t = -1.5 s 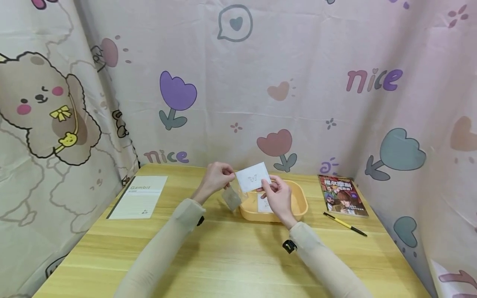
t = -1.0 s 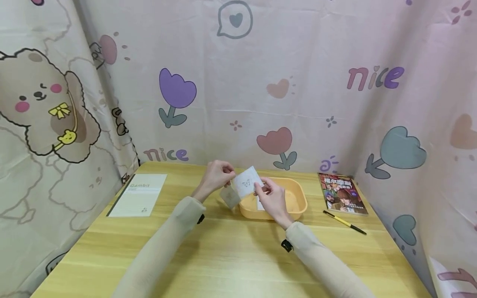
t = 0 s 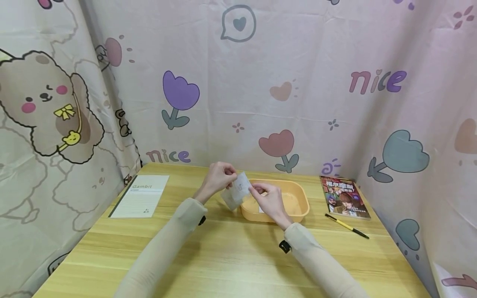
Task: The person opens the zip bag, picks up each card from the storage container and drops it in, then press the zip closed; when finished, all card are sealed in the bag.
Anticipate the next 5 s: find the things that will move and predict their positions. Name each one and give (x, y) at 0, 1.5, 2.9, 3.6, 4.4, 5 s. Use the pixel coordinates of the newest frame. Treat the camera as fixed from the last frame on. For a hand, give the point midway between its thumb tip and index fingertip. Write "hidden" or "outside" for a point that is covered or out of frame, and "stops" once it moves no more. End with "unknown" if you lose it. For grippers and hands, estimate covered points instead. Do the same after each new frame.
white card with a drawing: (262, 209) (262, 209) (266, 205) (266, 205) (267, 192) (265, 185)
right hand: (245, 189) (256, 187) (264, 206) (264, 202) (269, 186) (269, 183)

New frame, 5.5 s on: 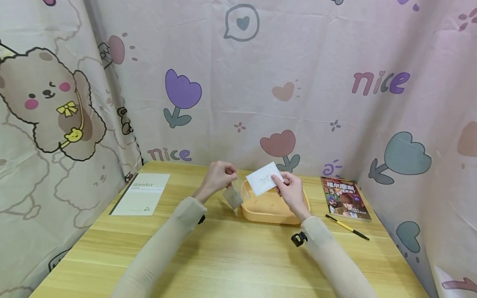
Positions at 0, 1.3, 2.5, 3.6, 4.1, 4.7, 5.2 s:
white card with a drawing: (264, 179) (255, 178) (242, 188) (236, 193) (234, 195) hidden hidden
right hand: (269, 178) (260, 180) (247, 190) (241, 195) (237, 196) (239, 192) (242, 188)

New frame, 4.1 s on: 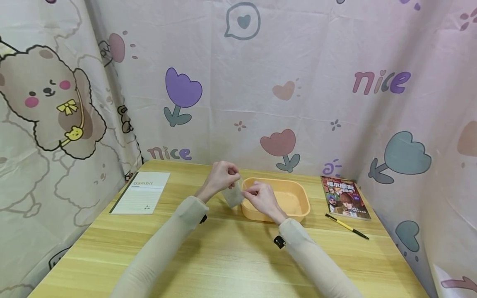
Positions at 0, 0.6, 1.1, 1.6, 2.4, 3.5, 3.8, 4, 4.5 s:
clear plastic zip bag: (233, 193) (234, 193) (235, 196) (241, 199) (242, 206) (245, 210) (248, 211) stops
left hand: (233, 177) (231, 174) (226, 174) (233, 180) (238, 192) stops
right hand: (238, 195) (240, 191) (243, 188) (246, 185) (242, 192) (243, 195) (244, 196) stops

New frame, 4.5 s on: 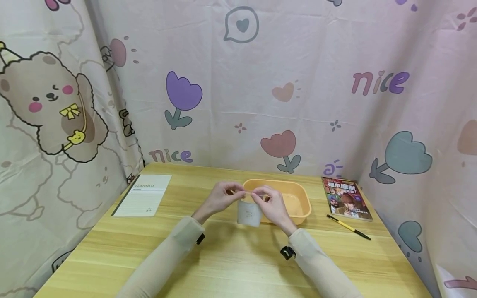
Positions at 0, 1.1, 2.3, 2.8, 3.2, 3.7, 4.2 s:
clear plastic zip bag: (250, 210) (251, 207) (243, 207) (231, 200) (223, 201) stops
left hand: (241, 196) (238, 194) (236, 190) (220, 180) (212, 183) (208, 188) (207, 188)
right hand: (247, 196) (254, 195) (244, 190) (236, 184) (229, 184) stops

